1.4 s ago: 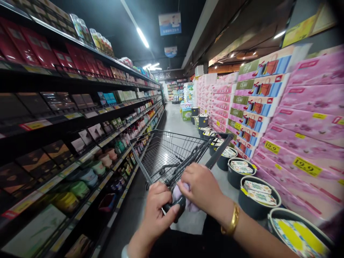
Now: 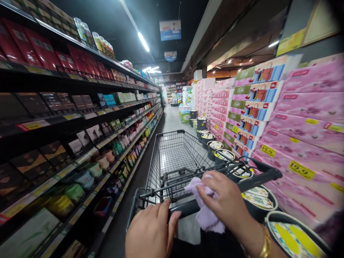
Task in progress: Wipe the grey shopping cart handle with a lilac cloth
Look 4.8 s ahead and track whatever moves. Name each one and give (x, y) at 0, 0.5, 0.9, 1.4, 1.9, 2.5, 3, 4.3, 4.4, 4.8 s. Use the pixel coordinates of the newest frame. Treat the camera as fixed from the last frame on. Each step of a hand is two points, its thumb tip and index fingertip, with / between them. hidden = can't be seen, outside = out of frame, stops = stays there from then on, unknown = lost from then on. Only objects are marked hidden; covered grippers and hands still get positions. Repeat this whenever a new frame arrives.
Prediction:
grey wire shopping cart: (180, 168) (183, 167) (185, 167) (187, 166) (173, 166) (171, 166) (168, 168) (172, 162) stops
lilac cloth: (205, 204) (195, 193) (216, 199) (200, 194) (211, 202) (224, 197) (211, 199) (220, 209) (220, 204) (218, 202)
right hand: (193, 194)/(193, 197) (196, 194)/(197, 196) (204, 184)/(208, 190) (200, 187)/(202, 190) (211, 191)/(212, 192) (210, 183)/(214, 183) (202, 182)/(210, 185) (203, 186)/(209, 189) (205, 183)/(212, 188) (210, 185)/(216, 188)

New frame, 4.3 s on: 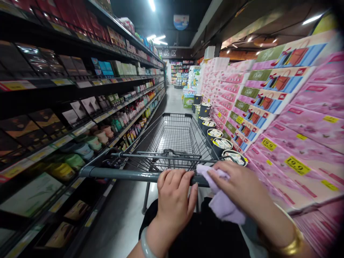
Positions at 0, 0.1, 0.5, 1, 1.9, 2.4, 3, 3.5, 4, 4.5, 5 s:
lilac cloth: (220, 195) (221, 190) (219, 188) (218, 200) (199, 228) (181, 206) (182, 185) (178, 187) (174, 182) (173, 175) (173, 166)
left hand: (195, 184)/(196, 174) (195, 185)/(196, 174) (197, 186)/(196, 176) (187, 186)/(190, 180) (135, 179)/(143, 183) (144, 203)/(148, 190) (165, 211)/(168, 209) (158, 203)/(159, 212) (158, 199)/(154, 210) (152, 195)/(149, 202) (134, 192)/(133, 196)
right hand: (206, 171)/(210, 174) (207, 169)/(214, 174) (213, 171)/(218, 174) (215, 181)/(218, 178) (177, 211)/(185, 203) (170, 191)/(174, 190) (182, 181)/(182, 179) (183, 178)/(184, 175) (179, 176)/(179, 172) (176, 166)/(174, 165) (170, 159)/(172, 161)

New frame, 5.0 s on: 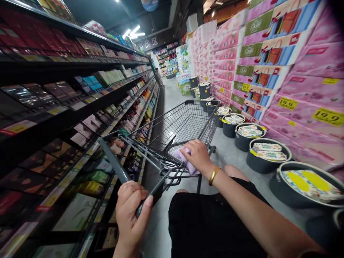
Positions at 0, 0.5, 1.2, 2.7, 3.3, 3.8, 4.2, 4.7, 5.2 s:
grey wire shopping cart: (175, 136) (175, 140) (176, 142) (181, 139) (182, 135) (178, 136) (174, 138) (171, 147) (180, 155)
lilac cloth: (184, 159) (176, 187) (184, 192) hidden (198, 164) (199, 163) (178, 157) (193, 160) (201, 157)
left hand: (149, 197)/(150, 201) (138, 202)/(138, 208) (139, 203)/(140, 207) (189, 160)/(185, 154) (184, 163)/(181, 156) (188, 168)/(182, 158) (185, 171)/(180, 166) (182, 170)/(176, 169) (171, 176)/(165, 176)
right hand: (179, 152)/(182, 153) (179, 176)/(178, 174) (180, 180)/(180, 180) unknown

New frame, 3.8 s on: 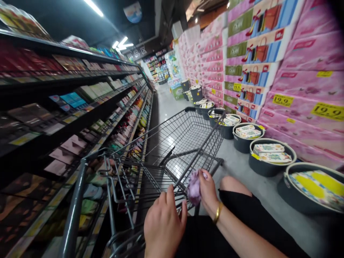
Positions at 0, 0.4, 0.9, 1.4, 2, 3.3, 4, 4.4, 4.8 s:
grey wire shopping cart: (166, 158) (162, 159) (157, 175) (169, 184) (174, 178) (179, 171) (177, 170) (173, 169) (170, 169)
lilac cloth: (195, 188) (164, 193) (186, 187) (195, 182) (205, 178) (228, 169) (220, 169) (227, 170) (226, 174)
left hand: (181, 201)/(172, 187) (178, 204)/(170, 198) (172, 206)/(166, 204) (159, 217)/(152, 215) (157, 195)/(153, 191) (207, 177)/(196, 180) (199, 176)/(191, 180) (207, 180)/(201, 178) (195, 182)/(195, 176)
right hand: (199, 169)/(197, 173) (167, 186)/(166, 185) (173, 172)/(180, 172) (177, 176)/(187, 175) (196, 162)/(204, 167) (235, 174)/(222, 164) (226, 171)/(219, 166) (230, 171)/(220, 164) (235, 175)/(221, 165)

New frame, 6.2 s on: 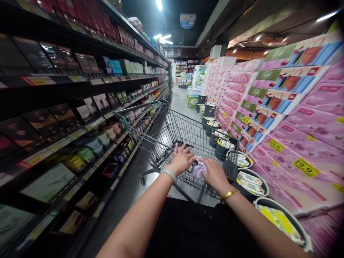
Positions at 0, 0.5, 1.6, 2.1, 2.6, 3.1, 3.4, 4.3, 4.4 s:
lilac cloth: (199, 168) (195, 171) (204, 183) (209, 187) (229, 191) (224, 190) (220, 190) (207, 182) (209, 169)
left hand: (195, 158)/(194, 158) (198, 159)/(196, 163) (201, 161)/(201, 161) (199, 160)/(198, 161) (199, 158)/(199, 156) (235, 183)/(224, 179) (223, 188)/(213, 183) (202, 172)/(196, 175) (197, 173)/(192, 175)
right hand: (206, 171)/(200, 162) (193, 180)/(189, 178) (198, 191)/(198, 192) (206, 193)/(205, 195) (234, 187)/(233, 182) unknown

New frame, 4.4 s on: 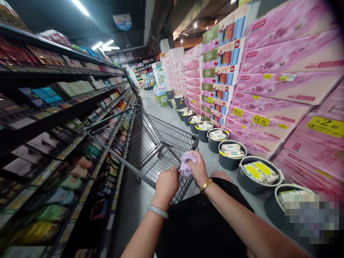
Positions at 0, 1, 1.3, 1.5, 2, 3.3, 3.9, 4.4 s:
grey wire shopping cart: (148, 149) (145, 150) (147, 151) (147, 151) (146, 155) (156, 166) (160, 162) (156, 158)
lilac cloth: (187, 163) (181, 163) (177, 176) (176, 180) (183, 180) hidden (184, 177) (180, 176)
left hand: (178, 173)/(175, 177) (180, 168)/(173, 171) (174, 176)/(166, 179) (172, 175)/(164, 180) (181, 169)/(173, 174) (156, 220)/(151, 233) (180, 182)/(172, 166) (173, 178)/(174, 165)
right hand: (189, 164)/(188, 158) (186, 168)/(181, 165) (183, 180)/(177, 176) (183, 182)/(177, 180) (186, 183)/(181, 178) unknown

